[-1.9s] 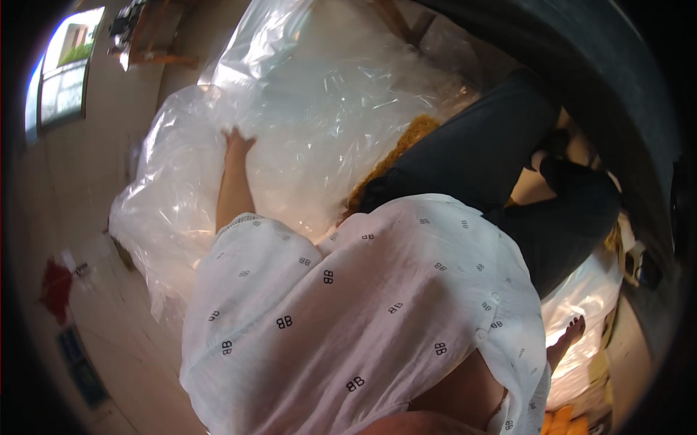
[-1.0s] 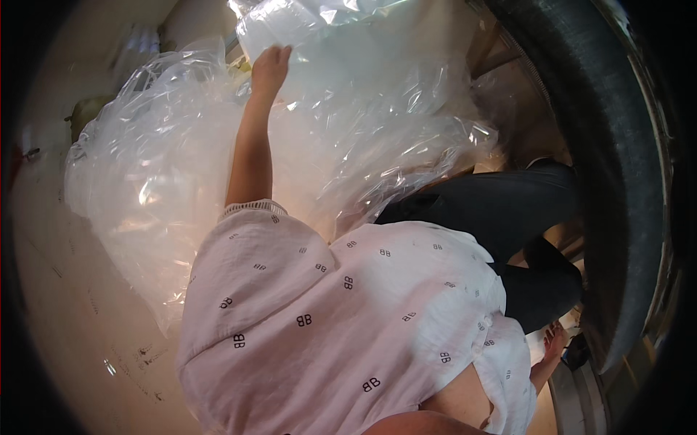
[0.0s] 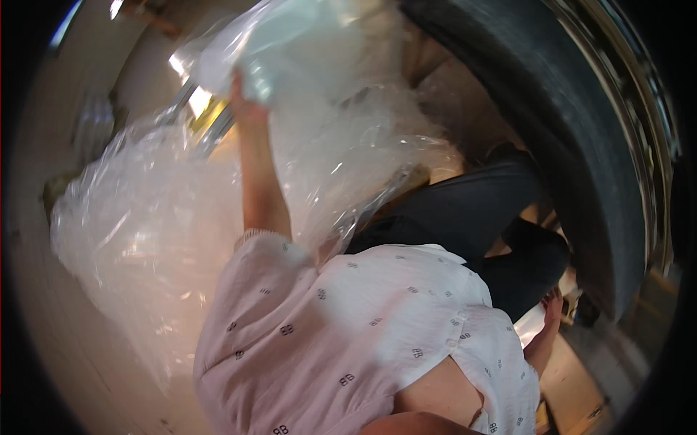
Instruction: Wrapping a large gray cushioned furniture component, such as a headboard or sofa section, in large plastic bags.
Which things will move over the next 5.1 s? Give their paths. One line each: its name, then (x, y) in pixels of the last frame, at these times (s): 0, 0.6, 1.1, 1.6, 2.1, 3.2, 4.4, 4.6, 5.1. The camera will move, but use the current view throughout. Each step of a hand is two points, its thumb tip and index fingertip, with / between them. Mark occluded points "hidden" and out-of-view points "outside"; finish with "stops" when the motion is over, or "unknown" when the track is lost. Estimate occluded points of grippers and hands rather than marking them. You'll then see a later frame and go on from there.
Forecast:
bulky bundle of translucent plastic bags: (521, 350) (521, 350) (522, 345) (515, 340) (513, 361) (512, 363) (512, 358) (499, 341) (501, 341)
stack of flat clear plastic bags: (300, 60) (382, 85) stops
left hand: (236, 74)/(246, 64) (342, 84)/(339, 78) (565, 55)/(565, 30) (586, 81)/(585, 60) (579, 68)/(583, 53) (548, 16)/(549, 7) (565, 48)/(566, 37) (559, 44)/(557, 35) (568, 59)/(564, 47)
right hand: (551, 288)/(551, 282) (494, 334)/(490, 332) (537, 315)/(534, 313) (493, 350)/(489, 354) (503, 365)/(505, 361) (506, 347)/(498, 356) (481, 377)/(481, 371) (463, 364)/(458, 371) (517, 331)/(508, 342)

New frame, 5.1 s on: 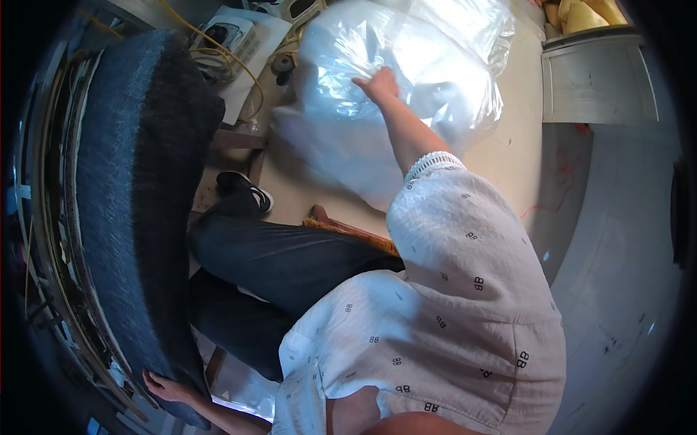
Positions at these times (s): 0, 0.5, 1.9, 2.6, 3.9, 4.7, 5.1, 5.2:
bulky bundle of translucent plastic bags: (387, 98) (398, 105) (358, 80) stops
large clear plastic bag: hidden hidden (214, 281) (186, 293) (180, 261) (178, 243) (176, 329) (155, 317)
large clear plastic bag: hidden hidden hidden hidden (269, 424) (261, 408) outside outside
left hand: (148, 375)/(142, 371) (119, 347)/(108, 341) outside (178, 391)/(178, 405) (197, 431)/(198, 428) (265, 409)/(261, 406) (268, 432)/(265, 424) (260, 423)/(258, 416)
right hand: (361, 78)/(385, 73) (449, 84)/(446, 79) (123, 112)/(116, 83) unknown

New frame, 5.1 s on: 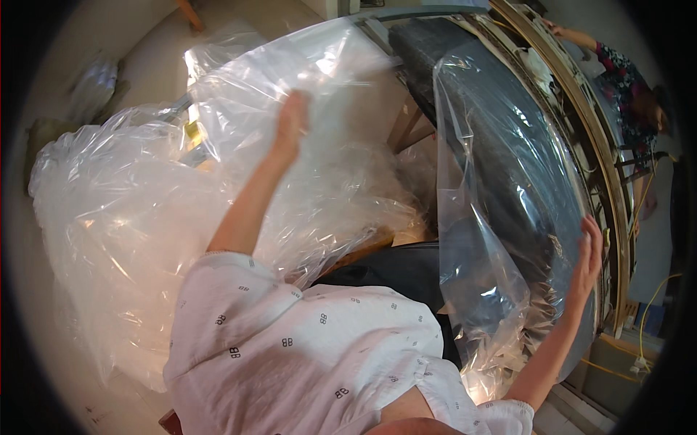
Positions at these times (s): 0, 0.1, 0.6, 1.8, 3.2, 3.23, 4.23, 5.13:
large clear plastic bag: (506, 212) (552, 225) stops
large clear plastic bag: (305, 125) (293, 156) (349, 196) (470, 407) (513, 298) (513, 297) (520, 263) (501, 265)
left hand: (298, 94)/(309, 99) (359, 151)/(355, 141) (334, 145)/(357, 116) (544, 320)/(545, 320) (469, 49)/(460, 43) (467, 47)/(458, 41) (476, 38)/(478, 23) (488, 77)/(481, 77)
right hand: (589, 237)/(588, 219) (556, 205)/(549, 182) (487, 147)/(469, 129) outside (581, 341)/(575, 341) (580, 338)/(574, 339) (595, 320)/(589, 317) (575, 309)/(568, 317)

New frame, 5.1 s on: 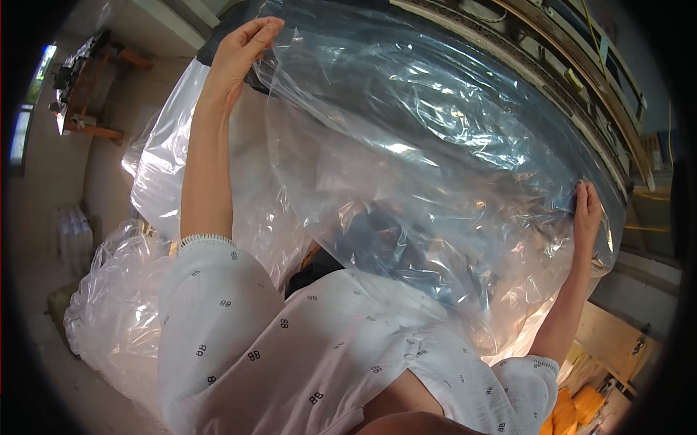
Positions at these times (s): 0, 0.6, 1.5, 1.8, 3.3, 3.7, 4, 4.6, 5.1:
large clear plastic bag: (419, 201) (406, 184) (399, 190) (423, 203) (479, 176) (483, 172) (481, 170) (481, 164) (493, 179)
left hand: (275, 25)/(281, 27) (276, 21)/(273, 23) (263, 12)/(260, 14) (221, 21)/(219, 17) outside/(193, 3) outside outside outside outside
right hand: (582, 185)/(579, 197) (572, 208)/(572, 207) (549, 316)/(546, 317) (543, 320)/(541, 322) (642, 200)/(641, 198) (627, 190)/(627, 190) (626, 185)/(627, 187) (631, 184)/(630, 191) (617, 212)/(617, 216)

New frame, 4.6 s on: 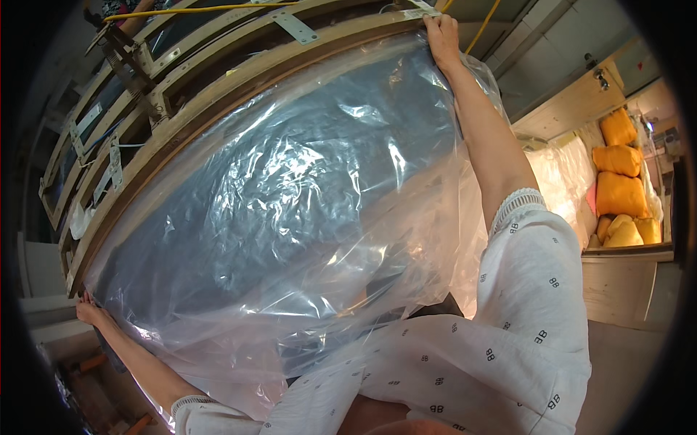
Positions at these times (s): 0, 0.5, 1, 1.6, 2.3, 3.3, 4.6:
large clear plastic bag: (294, 223) (311, 223) (362, 294) (352, 338) (384, 312) (330, 251) (273, 272)
left hand: (78, 292)/(82, 286) (62, 293)/(66, 290) (348, 144)/(323, 105) unknown
right hand: (430, 21)/(439, 25) (445, 65)/(453, 64) (492, 142)/(492, 148) (395, 293)/(394, 283) (583, 290)/(585, 284) (468, 73)/(465, 60) (465, 274)/(471, 254)

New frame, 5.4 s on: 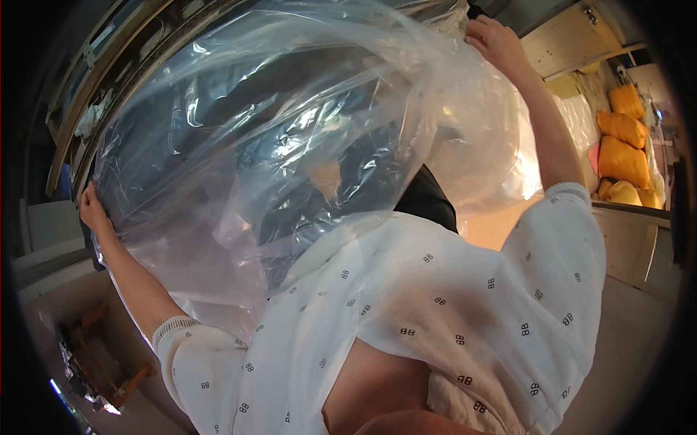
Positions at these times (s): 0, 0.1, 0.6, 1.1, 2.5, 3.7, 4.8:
large clear plastic bag: (283, 152) (276, 153) (301, 157) (309, 137) (305, 143) (299, 113) (254, 103)
left hand: (89, 185)/(89, 187) (89, 190)/(89, 192) (86, 193)/(85, 195) (89, 188)/(89, 192) (89, 195)/(88, 198) (88, 208)/(89, 207) (90, 289)/(90, 283)
right hand: (475, 36)/(478, 34) (456, 41)/(459, 35) (497, 140)/(497, 127) (484, 34)/(485, 26) (478, 39)/(481, 37) outside outside

